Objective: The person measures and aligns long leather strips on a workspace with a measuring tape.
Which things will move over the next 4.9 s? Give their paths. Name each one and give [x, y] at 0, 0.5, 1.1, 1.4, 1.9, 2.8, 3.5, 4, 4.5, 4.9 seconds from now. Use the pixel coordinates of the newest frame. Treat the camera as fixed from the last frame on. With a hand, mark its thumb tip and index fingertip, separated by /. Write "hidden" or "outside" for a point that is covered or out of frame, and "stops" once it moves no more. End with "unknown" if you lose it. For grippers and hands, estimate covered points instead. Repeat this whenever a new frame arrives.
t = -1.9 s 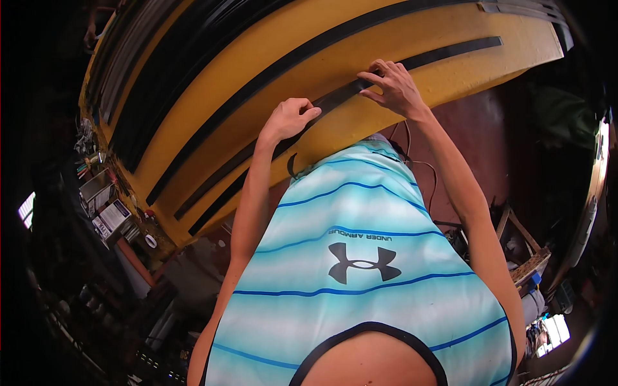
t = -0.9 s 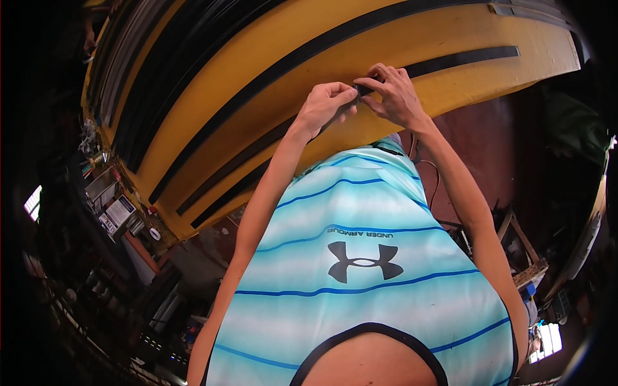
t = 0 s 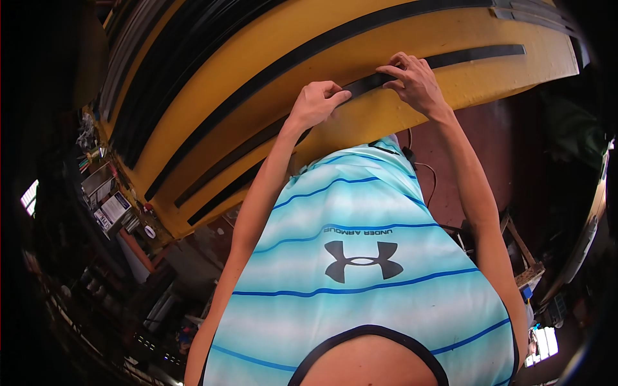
left hand: [348, 95]/[342, 100] [347, 93]/[336, 100] [344, 92]/[334, 102] [344, 93]/[332, 106] stops
right hand: [387, 84]/[379, 69] [386, 85]/[386, 76] stops

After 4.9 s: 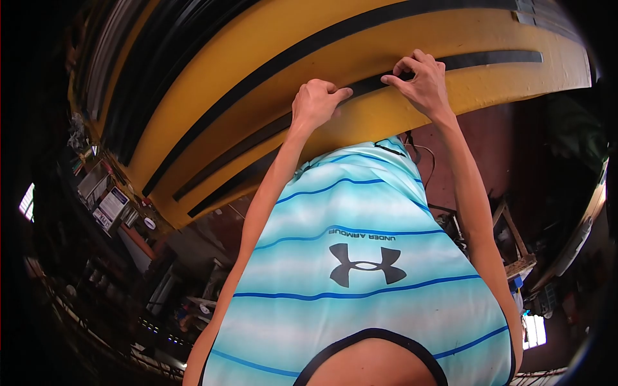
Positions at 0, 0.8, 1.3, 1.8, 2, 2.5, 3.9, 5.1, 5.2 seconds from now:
long black leather strip: [366, 86] [367, 85] [353, 88] [368, 81] [360, 85] [366, 83] [326, 92] [350, 86] [351, 85]
left hand: [348, 92]/[337, 104] [348, 91]/[338, 102] [347, 89]/[337, 101] [349, 90]/[340, 102] [349, 89]/[337, 101] [349, 91]/[338, 101] [303, 80]/[307, 73] [335, 96]/[323, 90] [331, 91]/[322, 92]
right hand: [384, 81]/[399, 74] [385, 80]/[397, 74] [356, 109]/[352, 78] [426, 74]/[434, 49] [377, 97]/[367, 75] [386, 86]/[379, 71] [332, 101]/[327, 82] [362, 90]/[352, 70] [370, 88]/[360, 65]

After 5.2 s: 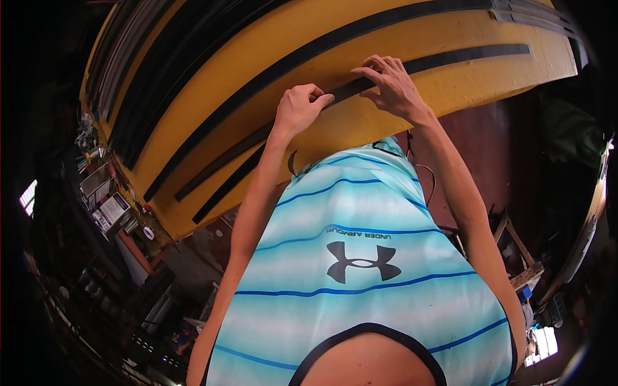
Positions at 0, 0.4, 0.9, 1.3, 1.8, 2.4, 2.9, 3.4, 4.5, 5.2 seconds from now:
right hand: [365, 93]/[354, 71] [373, 87]/[366, 70] [368, 77]/[374, 65] [368, 77]/[373, 71] [362, 82]/[369, 75] [359, 82]/[370, 75] [358, 83]/[369, 76] [359, 84]/[369, 76] [359, 82]/[362, 71] [340, 92]/[352, 75]

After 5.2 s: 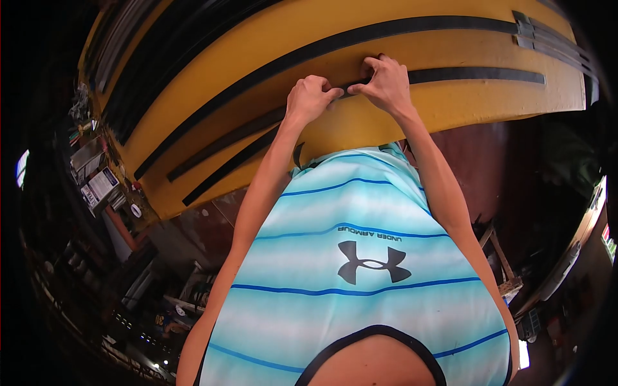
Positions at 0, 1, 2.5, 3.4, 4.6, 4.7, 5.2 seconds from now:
long black leather strip: [347, 89] [363, 87] [377, 105] stops
left hand: [341, 91]/[329, 97] [341, 92]/[329, 101] [357, 111]/[345, 116] [359, 112]/[347, 118] [355, 112]/[343, 120] stops
right hand: [351, 90]/[366, 75] [383, 99]/[380, 74] [402, 101]/[408, 97] stops

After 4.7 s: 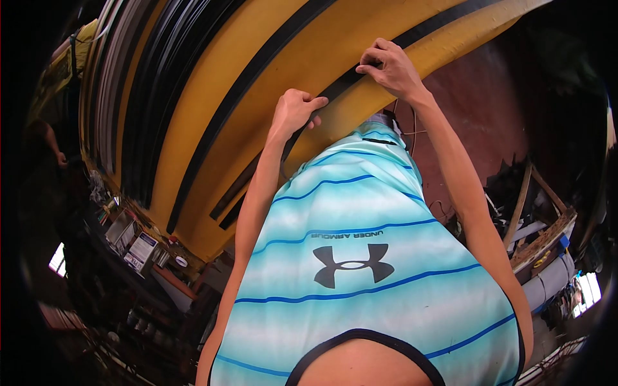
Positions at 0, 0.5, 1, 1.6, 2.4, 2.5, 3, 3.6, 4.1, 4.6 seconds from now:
long black leather strip: [341, 85] [341, 86] [341, 86] [341, 85] [330, 93] [328, 92] [342, 84] [330, 93] [349, 80] [351, 80]
right hand: [360, 68]/[366, 64] [360, 70]/[365, 65] [359, 71]/[365, 66] [359, 69]/[365, 64] [337, 122]/[323, 91] [338, 120]/[323, 91] [409, 53]/[409, 27] [341, 95]/[335, 85] [383, 65]/[377, 54] [382, 69]/[370, 57]

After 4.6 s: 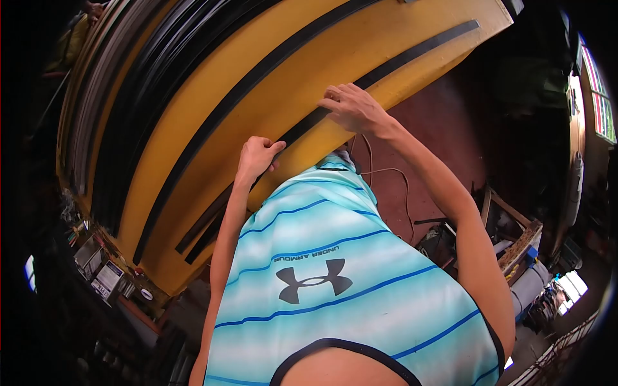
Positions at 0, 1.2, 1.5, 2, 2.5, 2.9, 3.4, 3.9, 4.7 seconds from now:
long black leather strip: [303, 125] [281, 143] [281, 143] [280, 144] [281, 142] [282, 142] [281, 143] [280, 144] [276, 148]
left hand: [283, 143]/[277, 157] [270, 155]/[267, 164] [271, 155]/[267, 165] [269, 157]/[264, 168] [267, 158]/[263, 170] [267, 158]/[263, 170] [266, 159]/[263, 172] [266, 160]/[265, 173] [268, 156]/[264, 167]
right hand: [332, 114]/[321, 104] [299, 133]/[292, 126] [298, 131]/[294, 124] [299, 131]/[300, 125] [299, 131]/[301, 124] [299, 131]/[299, 123] [298, 132]/[300, 124] [298, 132]/[300, 125] [287, 149]/[277, 135]

